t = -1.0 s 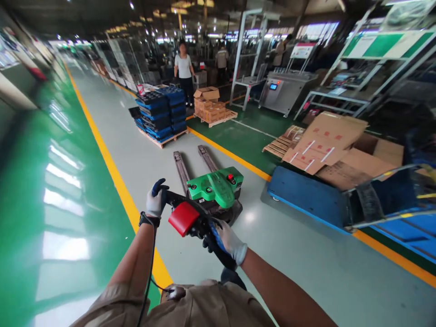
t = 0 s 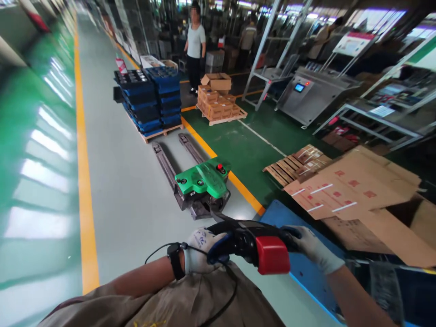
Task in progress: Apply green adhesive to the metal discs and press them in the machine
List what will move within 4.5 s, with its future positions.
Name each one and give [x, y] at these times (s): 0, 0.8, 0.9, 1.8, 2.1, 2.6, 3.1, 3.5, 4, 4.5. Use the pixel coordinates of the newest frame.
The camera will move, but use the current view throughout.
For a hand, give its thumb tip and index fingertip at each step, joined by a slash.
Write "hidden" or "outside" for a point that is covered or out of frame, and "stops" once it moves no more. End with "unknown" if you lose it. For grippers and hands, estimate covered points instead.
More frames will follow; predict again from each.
green electric pallet jack: [203, 182] [210, 121] [206, 116] [186, 93] [180, 91] [171, 92] [173, 92] [176, 97] [171, 111] [177, 139]
wooden pallet stacked with blue and black disc trays: [151, 100] [151, 100] [151, 100] [151, 100] [169, 67] [158, 70] [161, 69] [162, 72] [151, 81] [156, 108]
red adhesive bottle: [121, 65] [121, 65] [121, 65] [121, 65] [152, 45] [139, 47] [144, 44] [144, 45] [131, 53] [129, 74]
left hand: [224, 260]/[230, 237] [227, 156]/[227, 147] [222, 149]/[221, 142] [195, 121]/[193, 120] [189, 119]/[188, 119] [189, 120]/[188, 118] [182, 117]/[181, 111] [183, 129]/[179, 123] [182, 150]/[181, 143] [178, 188]/[179, 179]
right hand: [279, 232]/[277, 236] [251, 131]/[249, 140] [244, 126]/[244, 136] [214, 117]/[208, 116] [209, 115]/[203, 115] [209, 112]/[205, 109] [205, 113]/[202, 110] [208, 123]/[204, 119] [211, 145]/[207, 141] unknown

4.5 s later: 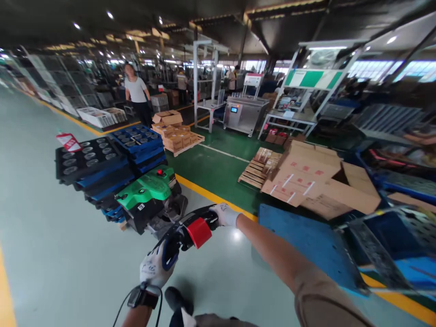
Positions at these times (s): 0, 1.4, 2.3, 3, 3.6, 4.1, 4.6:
wooden pallet stacked with blue and black disc trays: [114, 168] hidden hidden hidden hidden hidden outside

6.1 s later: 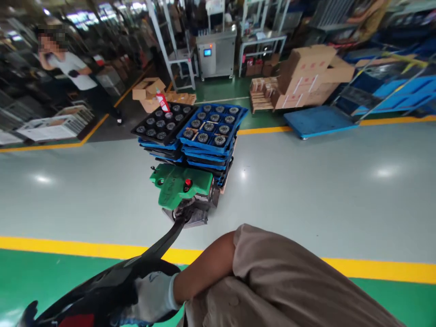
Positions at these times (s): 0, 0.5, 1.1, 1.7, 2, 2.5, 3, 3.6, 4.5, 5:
green electric pallet jack: [186, 191] [163, 174] [151, 157] [162, 140] [175, 132] [193, 122] [202, 109] [200, 92] [207, 76] [206, 81]
wooden pallet stacked with blue and black disc trays: [196, 142] [169, 131] [157, 122] [163, 107] [176, 101] [193, 92] [202, 78] [200, 65] [208, 52] [205, 58]
red adhesive bottle: [164, 103] [142, 96] [129, 88] [143, 79] [156, 74] [174, 67] [183, 55] [185, 45] [194, 36] [191, 42]

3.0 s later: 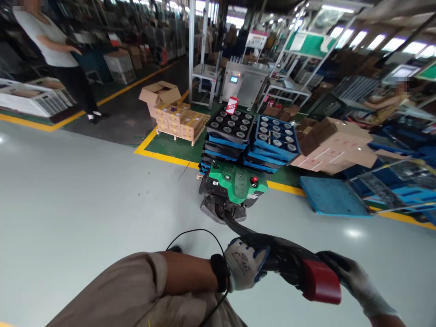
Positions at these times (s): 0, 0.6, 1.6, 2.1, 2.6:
green electric pallet jack: [235, 186] [231, 148] [243, 125] [235, 126] [235, 122]
wooden pallet stacked with blue and black disc trays: [249, 145] [243, 115] [252, 98] [243, 99] [244, 96]
red adhesive bottle: [232, 105] [231, 84] [242, 73] [232, 75] [233, 74]
left hand: [266, 275]/[267, 247] [242, 188]/[244, 178] [229, 147]/[231, 142] [244, 142]/[247, 136] [247, 133]/[250, 130]
right hand: [318, 256]/[316, 257] [283, 179]/[280, 185] [264, 146]/[263, 154] [278, 145]/[280, 150] [283, 136]/[282, 142]

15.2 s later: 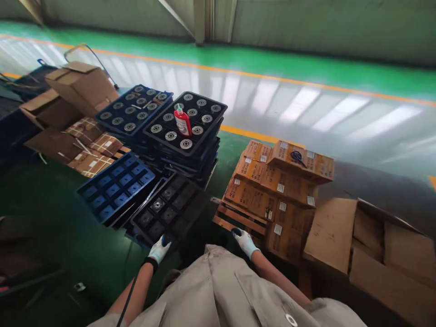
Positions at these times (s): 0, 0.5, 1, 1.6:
left hand: [169, 241]/[167, 235] [187, 206]/[177, 200] [193, 158]/[179, 148] [196, 167]/[192, 159]
right hand: [231, 232]/[230, 231] [229, 211]/[227, 210] [250, 197]/[252, 196] [183, 134]/[187, 125]

